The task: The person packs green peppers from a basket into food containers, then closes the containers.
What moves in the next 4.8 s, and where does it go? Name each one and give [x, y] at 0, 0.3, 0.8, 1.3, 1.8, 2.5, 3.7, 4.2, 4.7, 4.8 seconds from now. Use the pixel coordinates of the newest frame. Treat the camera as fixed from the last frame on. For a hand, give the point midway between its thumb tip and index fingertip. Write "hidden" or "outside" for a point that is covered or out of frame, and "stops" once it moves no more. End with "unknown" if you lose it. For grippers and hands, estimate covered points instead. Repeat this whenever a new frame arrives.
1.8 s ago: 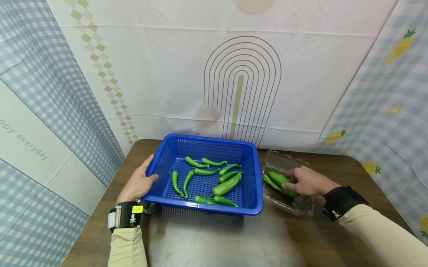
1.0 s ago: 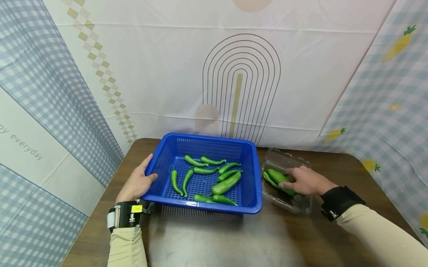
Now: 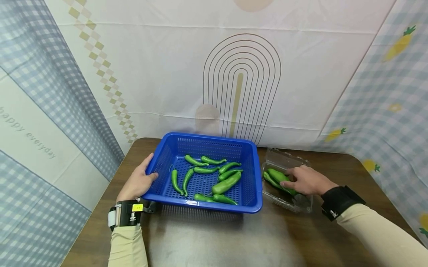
pair of slim green peppers: [229, 170] [229, 170] [229, 170] [229, 170] [229, 170] [229, 170] [220, 179] stops
right hand: [283, 179] [283, 181] [284, 179] [280, 165] [248, 153] [224, 164] [226, 174] stops

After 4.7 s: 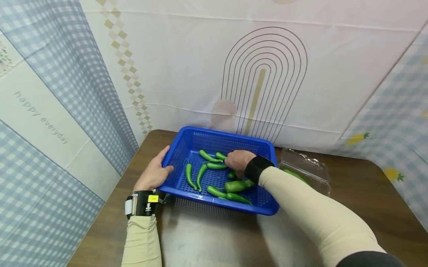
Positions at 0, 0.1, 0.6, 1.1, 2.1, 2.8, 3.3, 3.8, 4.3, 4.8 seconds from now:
pair of slim green peppers: [233, 175] [233, 174] [231, 171] [229, 164] [249, 152] [273, 148] [288, 152] [288, 164] [286, 169] [285, 172]
right hand: [240, 173] [240, 172] [237, 168] [235, 164] [249, 152] [272, 145] [287, 151] [286, 164] [283, 171] [283, 174]

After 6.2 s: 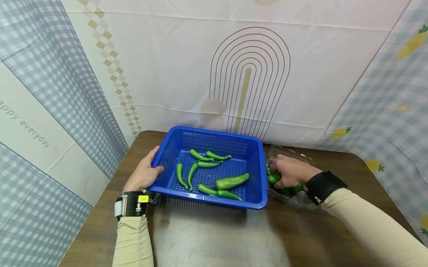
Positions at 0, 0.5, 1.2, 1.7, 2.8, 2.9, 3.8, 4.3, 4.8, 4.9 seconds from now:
right hand: [276, 182] [277, 187] [276, 189] [277, 187] [272, 170] [270, 165] [210, 164] [209, 171] stops

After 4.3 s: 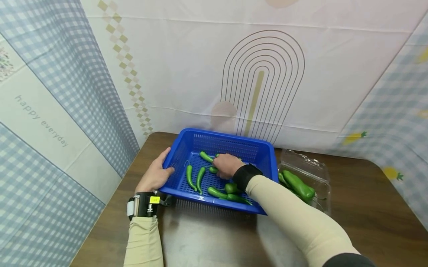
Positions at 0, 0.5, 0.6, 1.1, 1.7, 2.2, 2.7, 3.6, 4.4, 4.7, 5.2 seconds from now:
small slim green pepper: [215, 170] [214, 170] [214, 170] [214, 170] [214, 169] [215, 169] [216, 166] [230, 158] [251, 151] [259, 151] [274, 158]
right hand: [219, 173] [220, 172] [220, 172] [220, 172] [220, 171] [221, 170] [222, 166] [238, 159] [259, 154] [269, 152] [283, 161]

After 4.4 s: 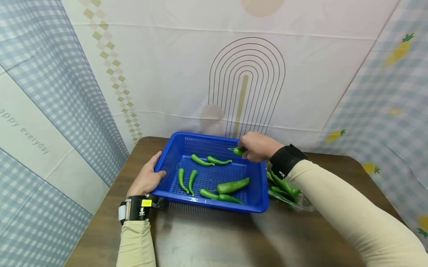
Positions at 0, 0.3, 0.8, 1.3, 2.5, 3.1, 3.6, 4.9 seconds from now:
clear plastic clamshell container: [290, 188] [290, 188] [290, 188] [290, 188] [290, 188] [290, 188] [290, 188] [291, 179]
small slim green pepper: [239, 151] [247, 151] [262, 158] [273, 174] [279, 192] [283, 193] stops
right hand: [247, 153] [255, 151] [270, 160] [277, 178] [289, 198] [292, 200] [299, 190] [305, 193]

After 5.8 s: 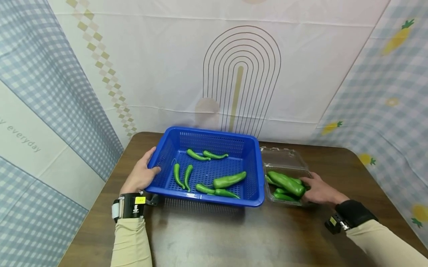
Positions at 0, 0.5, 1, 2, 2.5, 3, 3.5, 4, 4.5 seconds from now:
large thick green pepper: [286, 183] [286, 183] [286, 183] [286, 183] [282, 184] [279, 175] [283, 179] stops
right hand: [303, 189] [306, 189] [298, 181] [277, 187] [281, 178] stops

